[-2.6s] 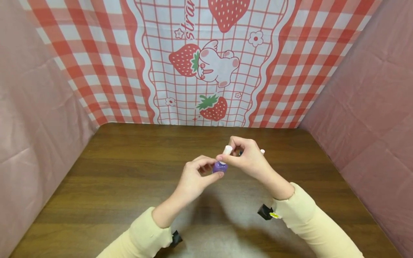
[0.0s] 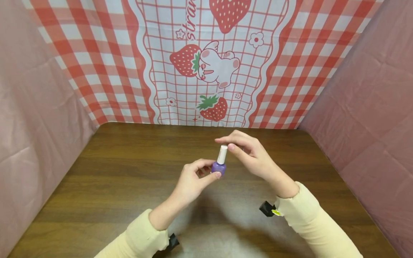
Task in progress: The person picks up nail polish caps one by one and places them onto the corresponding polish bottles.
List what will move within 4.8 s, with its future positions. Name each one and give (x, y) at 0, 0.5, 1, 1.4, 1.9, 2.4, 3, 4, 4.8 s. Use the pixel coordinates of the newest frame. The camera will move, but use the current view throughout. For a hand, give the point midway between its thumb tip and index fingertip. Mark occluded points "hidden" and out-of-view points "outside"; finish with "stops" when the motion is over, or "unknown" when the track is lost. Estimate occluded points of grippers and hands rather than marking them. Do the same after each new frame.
right hand: (226, 144) (226, 150) (226, 153) (227, 155) (225, 154) (224, 151) (224, 152) (225, 151) (222, 152)

